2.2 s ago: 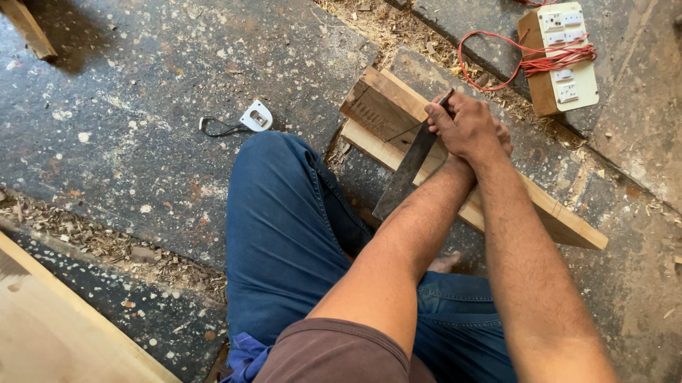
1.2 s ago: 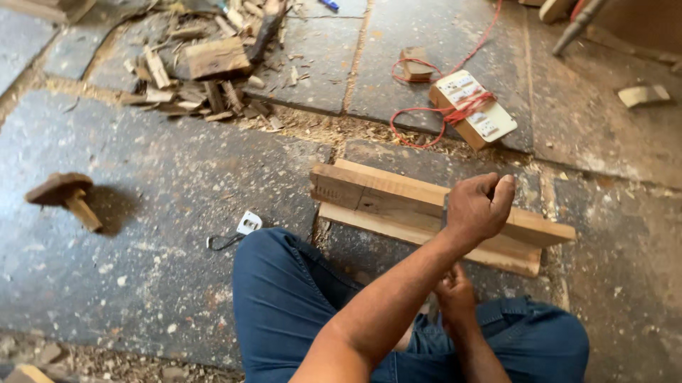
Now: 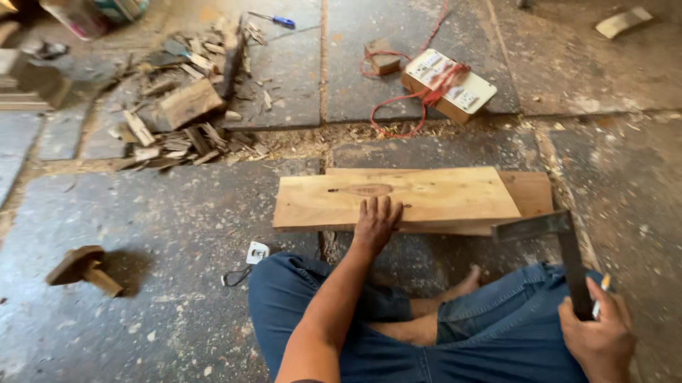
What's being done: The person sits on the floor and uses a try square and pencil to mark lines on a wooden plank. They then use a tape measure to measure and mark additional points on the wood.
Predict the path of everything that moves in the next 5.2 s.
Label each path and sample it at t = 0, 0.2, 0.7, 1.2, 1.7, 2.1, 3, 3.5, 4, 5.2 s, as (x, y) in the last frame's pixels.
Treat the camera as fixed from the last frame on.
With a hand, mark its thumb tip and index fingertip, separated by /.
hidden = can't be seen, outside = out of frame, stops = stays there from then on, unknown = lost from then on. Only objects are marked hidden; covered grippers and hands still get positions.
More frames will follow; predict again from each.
pale knotted wooden plank: (392, 198) (375, 194) (400, 203) stops
dark metal try square: (568, 247) (529, 241) (460, 201) (456, 207) (463, 206) (462, 204) (457, 201) (459, 201) (459, 201) (371, 221)
pencil: (602, 293) (569, 271) (539, 210) (498, 224) (482, 232) (484, 229) (462, 172) (465, 172) hidden (433, 238)
left hand: (397, 228)/(399, 202) (406, 223)/(395, 196) (434, 250)/(446, 225) (424, 245)/(446, 239) (430, 246)/(453, 241) (426, 244)/(452, 239) (422, 242)/(449, 233) (423, 241)/(448, 234) (423, 243)/(449, 234) (388, 256)/(382, 255)
right hand: (566, 298)/(586, 288) (544, 289)/(556, 266) (528, 214)/(536, 200) (493, 224)/(492, 221) (482, 235)/(478, 233) (485, 231)/(480, 229) (470, 174)/(466, 179) (465, 176)/(466, 178) (485, 279)/(480, 278) (430, 266)/(427, 240)

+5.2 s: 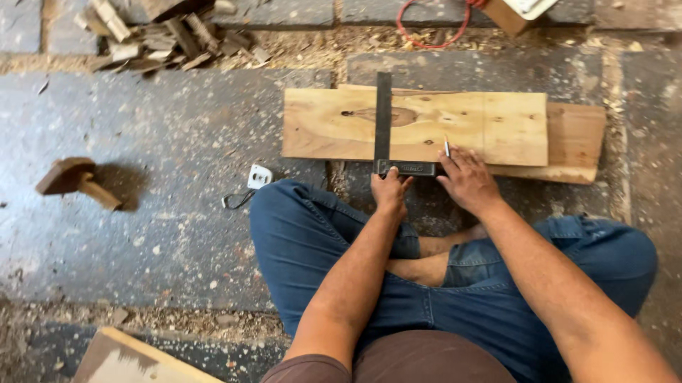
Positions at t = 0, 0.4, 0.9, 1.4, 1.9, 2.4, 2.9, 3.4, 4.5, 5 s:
pale knotted wooden plank: (415, 127) (415, 127) (415, 127) (415, 127) (415, 127) (415, 127) (415, 127) (415, 127) (454, 101) (446, 63)
dark metal try square: (383, 130) (379, 131) (363, 122) (356, 115) (357, 113) (359, 122) (354, 116) (349, 116) (280, 153) (214, 129)
pencil: (448, 150) (428, 147) (421, 139) (424, 131) (385, 121) (342, 102) (350, 107) (444, 124) (399, 97) (399, 105)
left hand: (396, 167)/(390, 166) (391, 165)/(385, 165) (406, 166)/(406, 142) (406, 164)/(407, 140) (399, 159)/(409, 141) (404, 161)/(407, 139) (399, 161)/(404, 137) (393, 160)/(401, 137) (288, 123)/(276, 125) (243, 102)/(233, 96)
right hand: (438, 179)/(441, 152) (427, 180)/(426, 153) (414, 169)/(417, 141) (407, 166)/(423, 141) (386, 116)/(384, 116) (333, 110)/(340, 110) (352, 92)/(356, 102) (434, 157)/(437, 127) (419, 133)/(401, 109) (406, 72)/(402, 50)

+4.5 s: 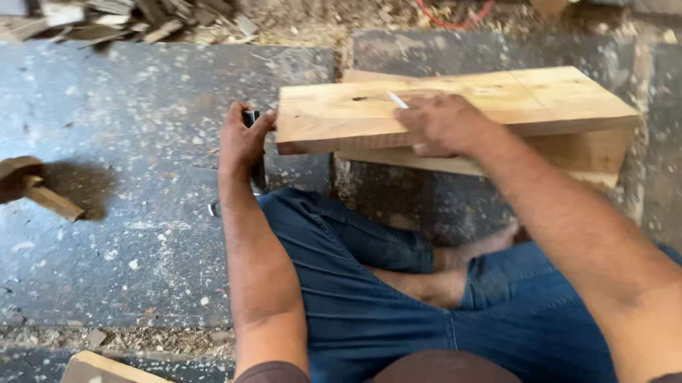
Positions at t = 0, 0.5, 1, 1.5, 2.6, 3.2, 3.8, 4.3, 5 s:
pale knotted wooden plank: (448, 109) (440, 63) (426, 114) (411, 120) stops
dark metal try square: (255, 154) (173, 127) (277, 112) (354, 123) (352, 117) (352, 102) (351, 98) (353, 95) (343, 112)
pencil: (399, 102) (396, 110) (394, 118) (449, 124) (430, 116) (333, 127) (333, 117) (333, 137) hidden
left hand: (267, 119)/(249, 119) (214, 94)/(200, 84) (365, 140)/(366, 119) (405, 172)/(418, 142) (412, 170)/(423, 132) (411, 172)/(417, 144) (411, 173)/(419, 145) (410, 169)/(421, 141) (404, 162)/(411, 133)
right hand: (417, 146)/(399, 116) (409, 74)/(402, 45) (401, 163)/(396, 127) (441, 170)/(442, 128) (435, 120)/(433, 112) (331, 115)/(334, 120) (326, 123)/(335, 130) (327, 129)/(335, 133) (315, 96)/(328, 103)

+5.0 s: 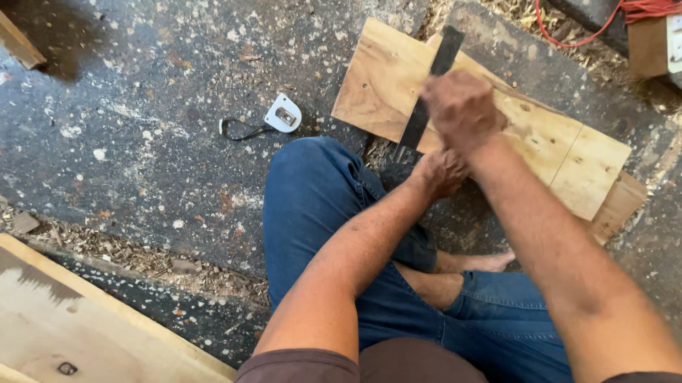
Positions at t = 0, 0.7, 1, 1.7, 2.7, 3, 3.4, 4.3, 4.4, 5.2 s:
dark metal try square: (422, 106) (524, 253) (527, 233) (536, 212) (532, 207) (534, 206) (530, 209) (549, 168) (557, 159) (525, 195)
pencil: hidden hidden (496, 249) (549, 230) (558, 189) hidden hidden (564, 257) (562, 260) (556, 235)
left hand: (461, 183)/(481, 158) (542, 256)/(527, 251) (478, 286)/(518, 279) (484, 237)/(507, 241) (476, 230)/(503, 238) (477, 232)/(503, 238) (479, 231)/(505, 236) (507, 205)/(498, 188) (521, 173)/(516, 155) (551, 166)/(566, 146)
right hand: (425, 85)/(430, 97) (521, 266)/(496, 252) (504, 260)/(487, 255) (552, 235)/(550, 225) (559, 193)/(562, 184) (557, 194)/(545, 195) (508, 267)/(503, 265) (564, 260)/(560, 250) (564, 262)/(562, 251) (528, 250)/(552, 231)

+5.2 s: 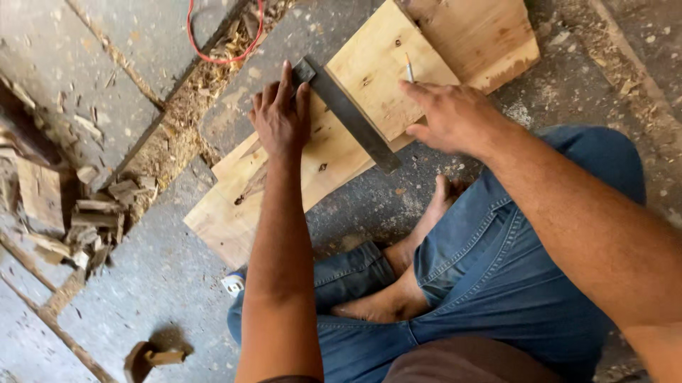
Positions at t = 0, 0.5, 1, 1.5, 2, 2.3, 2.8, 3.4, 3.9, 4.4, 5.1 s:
dark metal try square: (341, 106) (343, 103) (342, 105) (340, 126) (337, 102) (338, 110) (339, 111) (336, 108) (336, 107) (342, 113) (343, 127)
pencil: (409, 70) (401, 104) (394, 134) (389, 134) (383, 134) (385, 138) (383, 143) (383, 141) (355, 108) (327, 76) (415, 123)
left hand: (303, 79)/(282, 55) (306, 82)/(285, 59) (302, 85)/(283, 64) (298, 103)/(280, 84) (299, 82)/(282, 63) (299, 90)/(282, 71) (299, 91)/(281, 72) (296, 91)/(279, 72) (296, 88)/(280, 70) (306, 91)/(289, 71) (312, 108)/(278, 85)
right hand: (408, 128)/(404, 71) (402, 106)/(399, 99) (409, 131)/(401, 127) (401, 145)/(392, 141) (400, 136)/(396, 133) (392, 141)/(396, 138) (401, 143)/(403, 145) (400, 141)/(401, 142) (368, 106)/(377, 111) (345, 83)/(341, 74) (414, 143)/(411, 128)

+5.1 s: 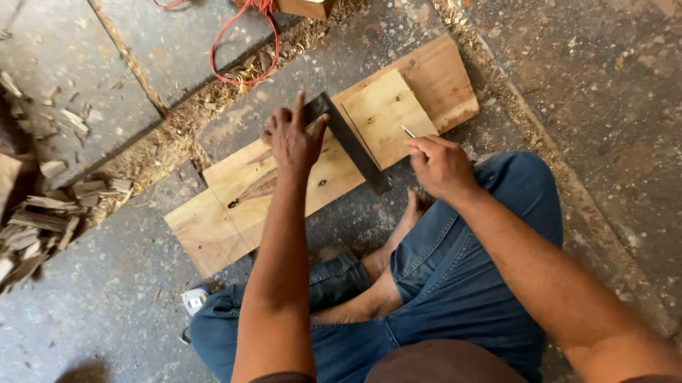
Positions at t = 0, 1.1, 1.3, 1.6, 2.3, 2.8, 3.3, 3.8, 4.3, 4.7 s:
pale knotted wooden plank: (304, 170) (300, 134) (271, 115) (268, 116) (282, 129) (296, 123) (290, 125) (289, 123) (278, 122) (282, 122)
dark metal try square: (346, 138) (375, 202) (376, 207) (379, 211) (628, 175) (585, 218) hidden hidden hidden hidden
pencil: (410, 134) hidden hidden hidden hidden hidden hidden (532, 138) (534, 158) (539, 150)
left hand: (324, 117)/(300, 94) (273, 203)/(275, 167) (227, 186)/(227, 149) (250, 171)/(218, 146) (266, 158)/(234, 168) (249, 166)/(232, 140) (244, 172)/(223, 139) (259, 172)/(223, 138) (263, 168)/(230, 129) (264, 173)/(225, 134)
right hand: (409, 148)/(406, 139) (414, 204)/(414, 198) (415, 208)/(414, 202) (416, 209)/(415, 202) (612, 198)/(640, 195) (575, 211)/(578, 209) (656, 182)/(633, 186) (535, 144)/(528, 148) (523, 159)/(522, 150) (511, 147)/(525, 145)

